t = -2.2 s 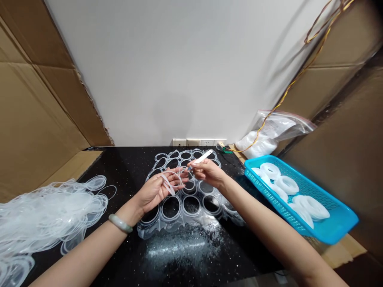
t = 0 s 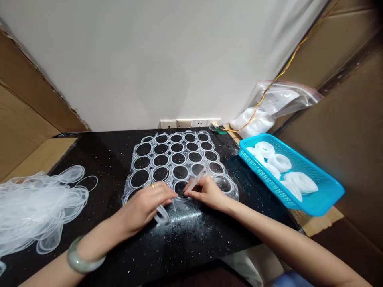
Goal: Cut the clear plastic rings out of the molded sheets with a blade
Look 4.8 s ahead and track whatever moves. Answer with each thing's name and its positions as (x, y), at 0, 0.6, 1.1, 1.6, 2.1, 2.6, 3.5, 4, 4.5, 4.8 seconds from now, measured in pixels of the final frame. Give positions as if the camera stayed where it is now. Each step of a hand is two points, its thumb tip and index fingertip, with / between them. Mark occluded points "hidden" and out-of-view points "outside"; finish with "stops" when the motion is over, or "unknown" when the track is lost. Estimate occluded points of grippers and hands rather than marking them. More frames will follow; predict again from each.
white-handled blade: (196, 179) (197, 182) (198, 185) (197, 159) (191, 168) (191, 167) (215, 154) (275, 144) (298, 164) (292, 180)
bunch of clear plastic rings: (162, 214) (170, 234) (169, 232) (173, 212) (174, 214) (174, 212) (162, 192) (164, 189) (165, 189) (169, 188)
clear plastic ring: hidden hidden hidden hidden hidden hidden (199, 166) (243, 159) (256, 176) (253, 189)
left hand: (169, 202)/(181, 197) (178, 220)/(189, 213) (177, 217)/(185, 215) (175, 200)/(182, 200) (175, 198)/(182, 197) (175, 196)/(182, 199) (168, 187)/(169, 188) (174, 185)/(172, 183) (171, 183)/(169, 185) (169, 181)/(172, 174)
right hand: (184, 193)/(184, 194) (185, 194)/(185, 197) (190, 179)/(184, 178) (183, 168)/(184, 171) (180, 177)/(180, 178) (185, 164)/(179, 164) (204, 158)/(199, 157) (256, 151)/(249, 151) (272, 170)/(265, 170) (264, 185)/(259, 185)

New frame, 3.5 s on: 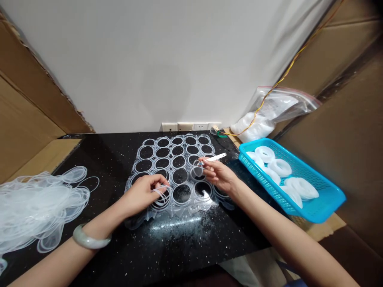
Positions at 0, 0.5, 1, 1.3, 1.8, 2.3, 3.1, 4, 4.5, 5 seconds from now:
white-handled blade: (214, 158) (273, 150) (296, 170) (290, 185) (278, 202) (281, 210) (267, 212) (264, 214) stops
bunch of clear plastic rings: (162, 195) (163, 191) (164, 191) (168, 190) (171, 200) (192, 235) (194, 240) stops
clear plastic ring: (198, 169) (241, 163) (255, 180) (252, 193) (247, 206) (249, 212) (234, 217) (232, 219) stops
clear plastic ring: hidden hidden hidden hidden hidden hidden hidden (149, 225) (132, 230) (131, 231)
left hand: (167, 189)/(168, 190) (174, 188)/(171, 186) (170, 186)/(168, 187) (168, 184)/(172, 177) (178, 198)/(179, 186) (189, 214)/(187, 205) (146, 215)/(144, 206) (143, 221)/(139, 223) (122, 225)/(119, 227) (194, 248)/(192, 242)
right hand: (203, 162)/(199, 160) (254, 156)/(247, 156) (269, 175)/(263, 174) (262, 190)/(257, 189) (255, 202)/(250, 201) (251, 208)/(248, 207) (239, 214)/(235, 212) (237, 217)/(233, 214) stops

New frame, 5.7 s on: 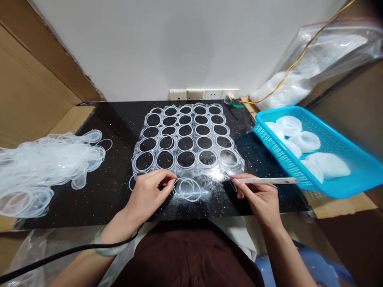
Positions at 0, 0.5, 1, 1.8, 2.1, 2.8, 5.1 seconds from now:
white-handled blade: (266, 181) (266, 181) (265, 181) (266, 181) (265, 180) (266, 180) (258, 180)
bunch of clear plastic rings: (187, 189) (187, 189) (191, 190) (197, 184) (189, 185) (194, 181) (183, 186)
clear plastic ring: (232, 183) (232, 184) (231, 184) hidden hidden hidden (203, 183)
left hand: (173, 180)/(176, 181) (155, 178)/(155, 175) (193, 186)/(197, 179) (206, 170)/(213, 168) (180, 169)/(182, 168) (200, 201)/(201, 204) (101, 170)/(103, 162)
right hand: (236, 182)/(232, 181) (236, 182)/(233, 182) (235, 182)/(232, 182) (236, 181)/(232, 181) (236, 181)/(232, 182) (237, 181)/(232, 180) (227, 182)/(224, 181)

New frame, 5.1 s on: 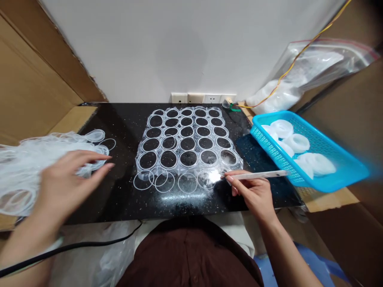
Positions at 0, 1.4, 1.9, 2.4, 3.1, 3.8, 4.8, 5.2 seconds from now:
white-handled blade: (257, 175) (252, 167) (267, 171) (274, 171) (273, 168) (287, 179) (250, 147) (223, 149)
bunch of clear plastic rings: (187, 183) (167, 180) (186, 183) (206, 180) (234, 174) (329, 158) hidden hidden
clear plastic ring: (206, 180) (217, 178) (228, 175) (236, 175) hidden hidden hidden hidden
left hand: (110, 167)/(111, 159) (166, 169)/(168, 172) (189, 173)/(194, 174) (208, 172)/(213, 176) (228, 170)/(233, 174) (351, 145)/(355, 146) (196, 160)/(203, 160) (201, 185)/(209, 172)
right hand: (229, 178)/(226, 178) (227, 173)/(223, 173) (240, 174)/(234, 175) (247, 172)/(240, 172) (250, 169)/(241, 168) (264, 173)/(257, 171) (229, 151)/(225, 151) (206, 156)/(206, 159)

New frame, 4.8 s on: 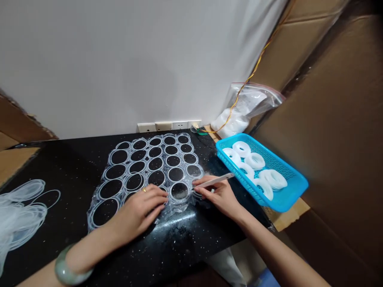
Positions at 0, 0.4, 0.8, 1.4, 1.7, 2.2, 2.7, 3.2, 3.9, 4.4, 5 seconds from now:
white-handled blade: (214, 181) (191, 184) (192, 185) (163, 155) (161, 157) (161, 158) (163, 157) (164, 159) (158, 169) (157, 175) (167, 151)
left hand: (162, 205)/(172, 202) (173, 234)/(181, 214) (176, 234)/(183, 213) (152, 192)/(155, 179) (151, 193)/(155, 180) (152, 192)/(156, 180) (152, 193)/(156, 180) (150, 193)/(155, 181) (152, 194)/(155, 180) (152, 194)/(154, 180) (149, 193)/(153, 183)
right hand: (195, 188)/(193, 187) (175, 196)/(175, 198) (176, 197)/(177, 200) (149, 166)/(153, 167) (151, 168)/(153, 169) (150, 168)/(152, 169) (151, 168)/(151, 170) (152, 168)/(152, 170) (151, 170)/(151, 173) (154, 172)/(155, 175) (154, 157)/(156, 160)

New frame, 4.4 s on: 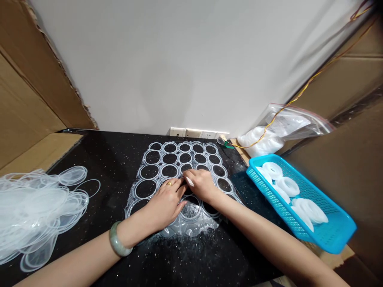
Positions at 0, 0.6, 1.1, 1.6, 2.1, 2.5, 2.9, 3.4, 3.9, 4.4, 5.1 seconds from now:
white-handled blade: (189, 181) (205, 159) (198, 152) (198, 152) (198, 153) (213, 149) (197, 140) (196, 140) (196, 141) (188, 141) (203, 125)
left hand: (187, 201)/(188, 186) (185, 198)/(188, 189) (183, 176)/(188, 168) (182, 178)/(188, 170) (181, 178)/(188, 171) (181, 175)/(187, 169) (185, 164)/(187, 154) (183, 162)/(188, 157) stops
right hand: (187, 177)/(186, 180) (192, 163)/(191, 165) (186, 158)/(187, 159) (187, 159)/(187, 161) (187, 160)/(187, 162) (201, 155)/(201, 156) (188, 147)/(188, 147) (186, 148)/(187, 148) (186, 148)/(186, 149) (183, 145)/(181, 148) (197, 125)/(194, 127)

